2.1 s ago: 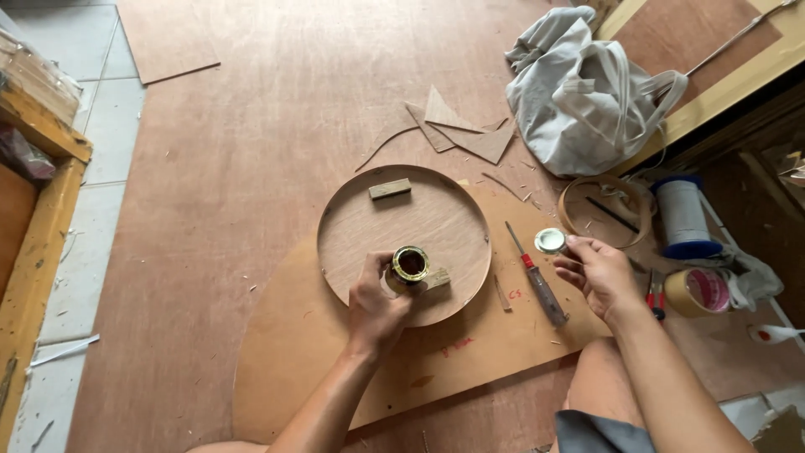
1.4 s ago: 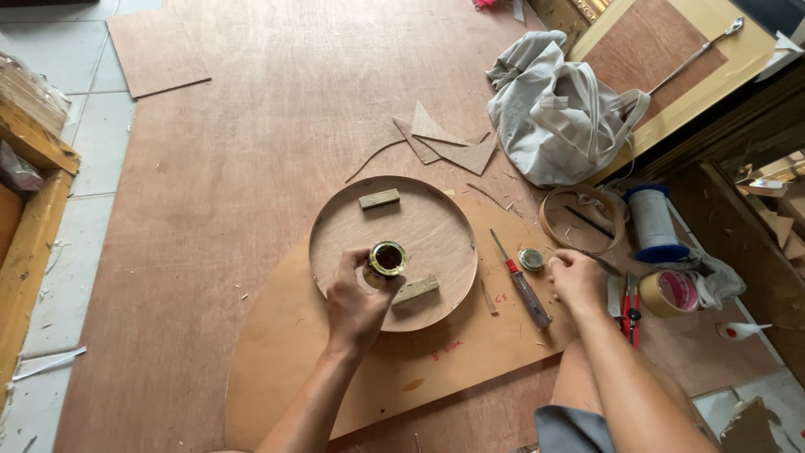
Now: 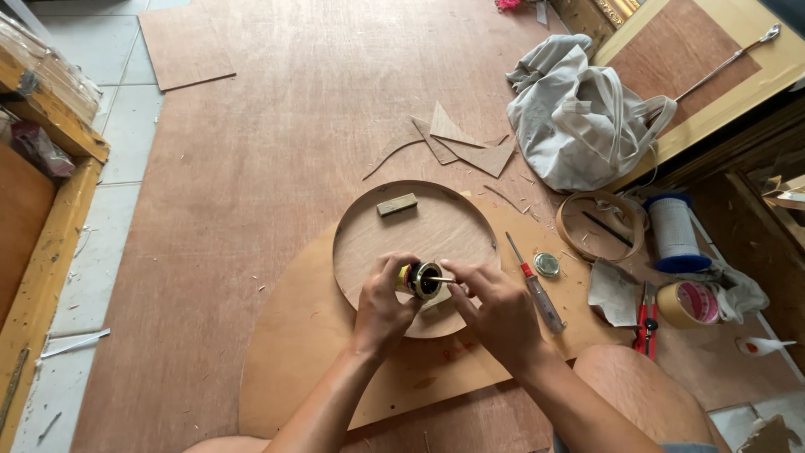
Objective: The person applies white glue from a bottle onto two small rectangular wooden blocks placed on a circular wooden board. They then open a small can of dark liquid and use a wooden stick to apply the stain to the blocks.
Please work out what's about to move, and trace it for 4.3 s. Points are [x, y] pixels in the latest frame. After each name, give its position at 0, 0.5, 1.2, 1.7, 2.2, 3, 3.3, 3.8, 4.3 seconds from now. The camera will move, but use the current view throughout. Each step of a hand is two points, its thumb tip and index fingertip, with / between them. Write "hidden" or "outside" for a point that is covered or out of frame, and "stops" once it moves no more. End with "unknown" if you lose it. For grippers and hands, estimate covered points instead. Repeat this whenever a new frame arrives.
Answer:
thin flat wooden stick: [444, 281] [443, 283] [464, 256] [472, 248] stops
left hand: [423, 300]/[420, 260] [429, 299]/[418, 265] stops
right hand: [454, 282]/[443, 264] [455, 285]/[457, 271] [482, 258]/[487, 251] [493, 254]/[496, 244] stops

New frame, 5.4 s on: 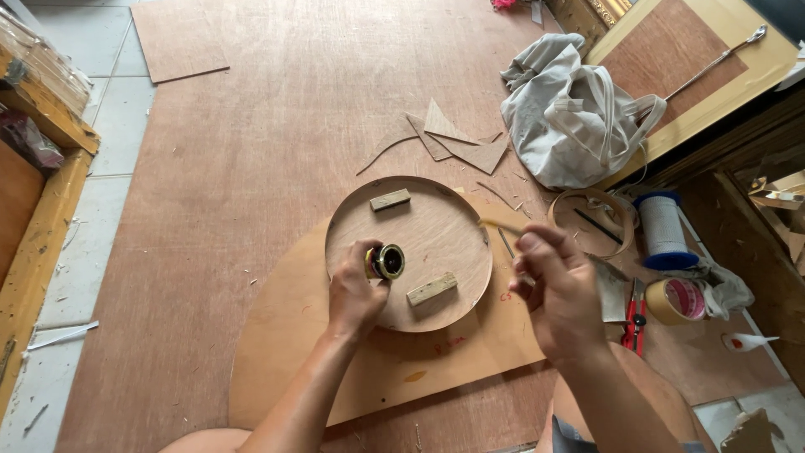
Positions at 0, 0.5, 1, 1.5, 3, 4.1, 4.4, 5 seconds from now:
small open metal can: [386, 262] [399, 281] stops
thin flat wooden stick: [502, 226] [439, 296] [427, 303] [425, 305] [440, 304] [461, 290] [437, 296] [435, 305]
left hand: [388, 282]/[380, 247] [394, 301]/[398, 263] [395, 302]/[397, 264] [397, 300]/[396, 263] [395, 301]/[386, 268] stops
right hand: [528, 241]/[529, 231] [448, 304]/[453, 298] [433, 321]/[433, 311] [434, 324]/[436, 318] [449, 315]/[450, 313] [468, 305]/[469, 302] [444, 310]/[447, 309] [446, 318]/[446, 316]

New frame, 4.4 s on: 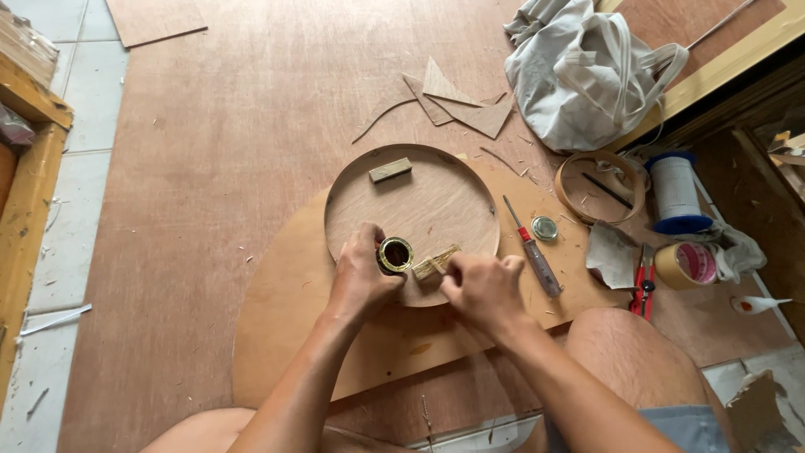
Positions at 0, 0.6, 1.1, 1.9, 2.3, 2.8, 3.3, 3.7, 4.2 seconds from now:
thin flat wooden stick: [439, 268] [438, 277] [449, 271] [459, 268] [459, 264] [453, 262] [460, 268] [457, 268] [450, 267]
right hand: [447, 283]/[450, 281] [449, 290]/[449, 288] [461, 283]/[460, 280] [469, 280]/[469, 280] [467, 274]/[467, 275] [462, 277]/[463, 276] [470, 279]/[470, 278] [469, 281]/[468, 283] [458, 280]/[459, 281]

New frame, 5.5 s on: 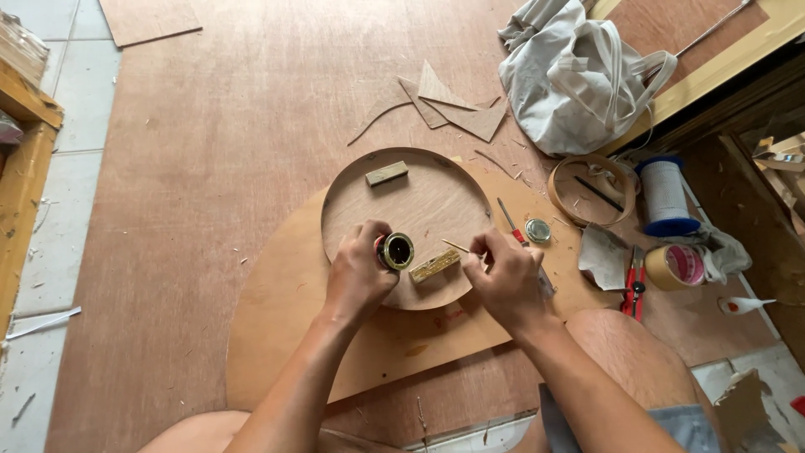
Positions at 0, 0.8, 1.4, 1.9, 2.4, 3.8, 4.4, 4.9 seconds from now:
thin flat wooden stick: [458, 247] [447, 229] [519, 205] [445, 266] [426, 283] [446, 272] [465, 268] [478, 256]
left hand: [392, 270]/[388, 237] [401, 275]/[396, 240] [382, 269]/[388, 232] [390, 278]/[401, 239] [394, 279]/[410, 240] [384, 272]/[379, 235] [387, 272]/[373, 236] [390, 276]/[372, 238]
right hand: [469, 257]/[475, 258] [464, 238]/[461, 224] [531, 223]/[529, 211] [452, 276]/[456, 268] [434, 294]/[439, 294] [459, 285]/[459, 282] [479, 279]/[477, 281] [490, 268]/[489, 267]

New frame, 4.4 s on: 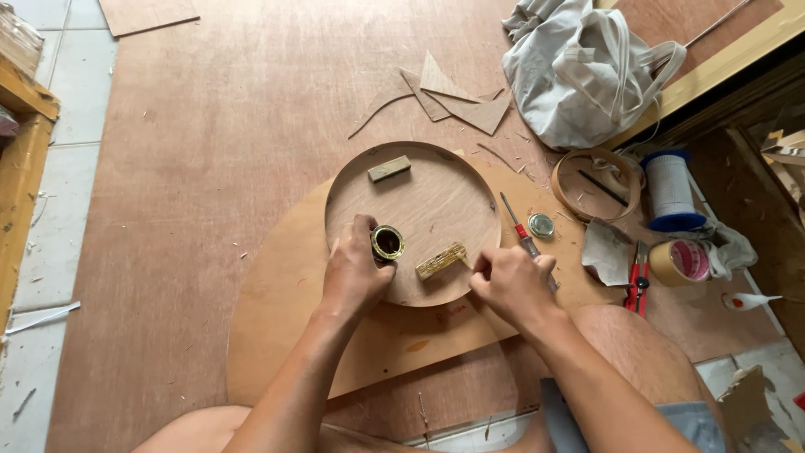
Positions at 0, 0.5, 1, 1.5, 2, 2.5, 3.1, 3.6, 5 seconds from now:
thin flat wooden stick: [467, 264] [481, 252] [451, 266] [481, 253] [455, 265] [445, 264] [460, 263] [441, 271] [451, 263]
right hand: [482, 276]/[479, 277] [493, 264]/[491, 264] [465, 282]/[464, 281] [485, 268]/[486, 268] [465, 279]/[465, 277] [459, 275]/[455, 274] [466, 275]/[465, 273] [452, 288]/[450, 285] [462, 276]/[458, 275]

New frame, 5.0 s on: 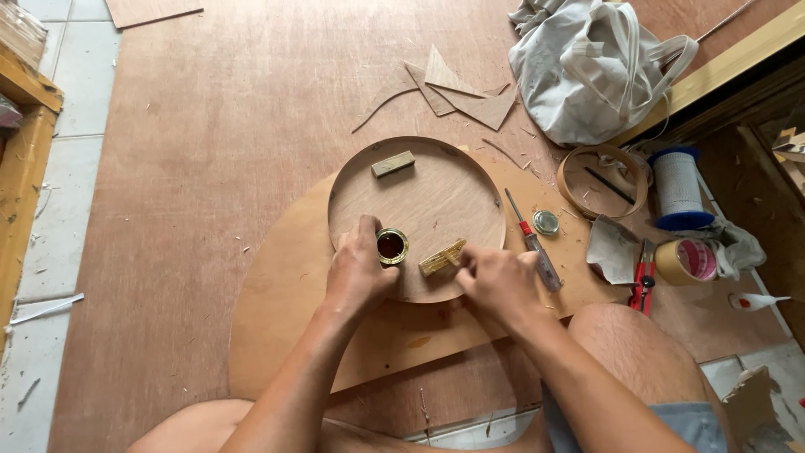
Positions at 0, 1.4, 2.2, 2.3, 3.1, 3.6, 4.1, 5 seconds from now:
thin flat wooden stick: [454, 260] [456, 258] [464, 261] [476, 254] [478, 255] [468, 259] [473, 252] [477, 237]
left hand: [390, 269]/[379, 234] [387, 269]/[378, 235] [386, 268]/[378, 234] [387, 269]/[379, 235] [386, 270]/[379, 235] [388, 271]/[379, 234] [388, 268]/[378, 234] [396, 267]/[394, 227]
right hand: [464, 273]/[461, 272] [473, 260]/[474, 260] [474, 276]/[477, 281] [485, 265]/[487, 269] [490, 265]/[488, 270] [479, 271]/[477, 274] [480, 264]/[482, 264] [486, 246]/[486, 242]

